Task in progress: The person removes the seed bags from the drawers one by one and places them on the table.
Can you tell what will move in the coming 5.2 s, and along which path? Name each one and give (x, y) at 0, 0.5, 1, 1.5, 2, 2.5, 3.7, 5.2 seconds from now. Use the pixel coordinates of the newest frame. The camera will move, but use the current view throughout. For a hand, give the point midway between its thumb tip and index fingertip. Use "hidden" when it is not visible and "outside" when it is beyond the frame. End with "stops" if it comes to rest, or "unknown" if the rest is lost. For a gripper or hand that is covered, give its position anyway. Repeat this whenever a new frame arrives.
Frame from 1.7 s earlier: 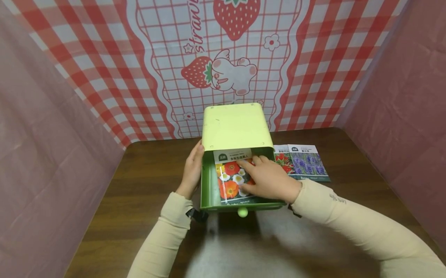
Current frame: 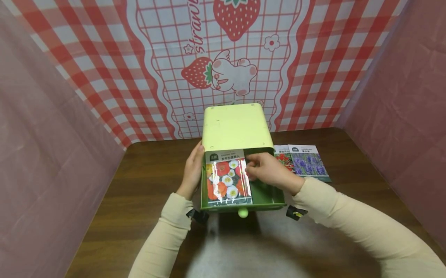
seed bag with orange and white poppies: (228, 178) (227, 178) (231, 177) (236, 177) (243, 178) (256, 186) (325, 128) (327, 160)
right hand: (250, 162) (247, 175) (249, 169) (255, 165) (263, 167) (276, 170) (346, 126) (350, 163)

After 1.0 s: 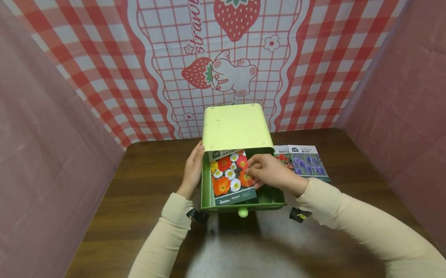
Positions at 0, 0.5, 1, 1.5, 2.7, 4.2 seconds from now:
seed bag with orange and white poppies: (231, 177) (236, 176) (244, 177) (257, 185) (326, 128) (327, 159)
right hand: (249, 169) (255, 165) (263, 167) (276, 170) (346, 126) (349, 163)

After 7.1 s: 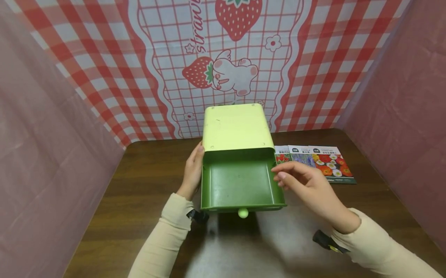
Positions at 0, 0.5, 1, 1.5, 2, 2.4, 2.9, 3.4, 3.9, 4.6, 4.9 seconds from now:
green drawer with round knob: (242, 184) (242, 184) (242, 184) (242, 184) (242, 184) (241, 184) (243, 180) (242, 173) (240, 165) (238, 156) (238, 155)
right hand: (279, 173) (255, 213) (242, 232) (244, 224) (245, 214) (245, 212) (246, 201) (245, 188) (243, 174) (241, 157) (241, 157)

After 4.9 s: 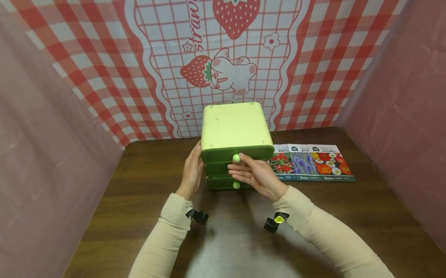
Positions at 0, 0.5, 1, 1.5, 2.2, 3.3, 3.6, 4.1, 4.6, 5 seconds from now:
green drawer with round knob: (224, 170) (224, 170) (224, 170) (224, 170) (235, 169) (236, 169) (237, 173) (238, 178) (240, 186) (241, 191)
right hand: (240, 157) (241, 158) (247, 167) (243, 174) (237, 172) (238, 173) (238, 177) (239, 188) (242, 203) (244, 212)

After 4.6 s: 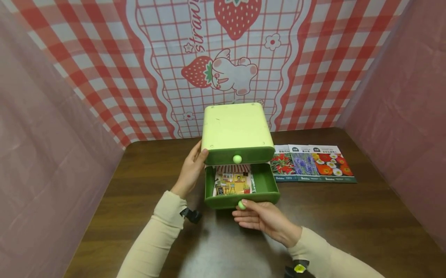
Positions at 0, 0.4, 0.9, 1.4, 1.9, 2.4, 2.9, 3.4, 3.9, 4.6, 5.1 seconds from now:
green drawer with round knob: (241, 187) (243, 192) (243, 194) stops
pink seed bag with cartoon shop: (233, 181) (233, 181) (233, 181) (233, 181) (233, 181) (233, 181) (233, 181) (233, 181) (234, 192) (233, 192) (231, 192)
right hand: (243, 203) (245, 213) (245, 220) (244, 222) (243, 234) (249, 217) (256, 175) (247, 178) (241, 187) (238, 190) (237, 188)

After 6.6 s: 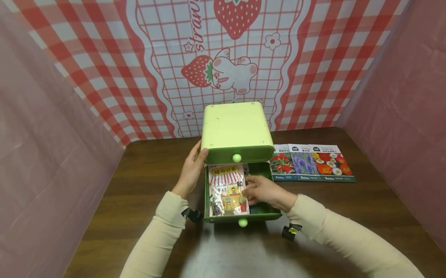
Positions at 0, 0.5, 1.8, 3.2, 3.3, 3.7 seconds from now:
pink seed bag with cartoon shop: (228, 190) (229, 189) (260, 200) (302, 185) (299, 187) (293, 194)
right hand: (248, 185) (245, 188) (276, 188) (317, 187) (315, 188) (309, 194)

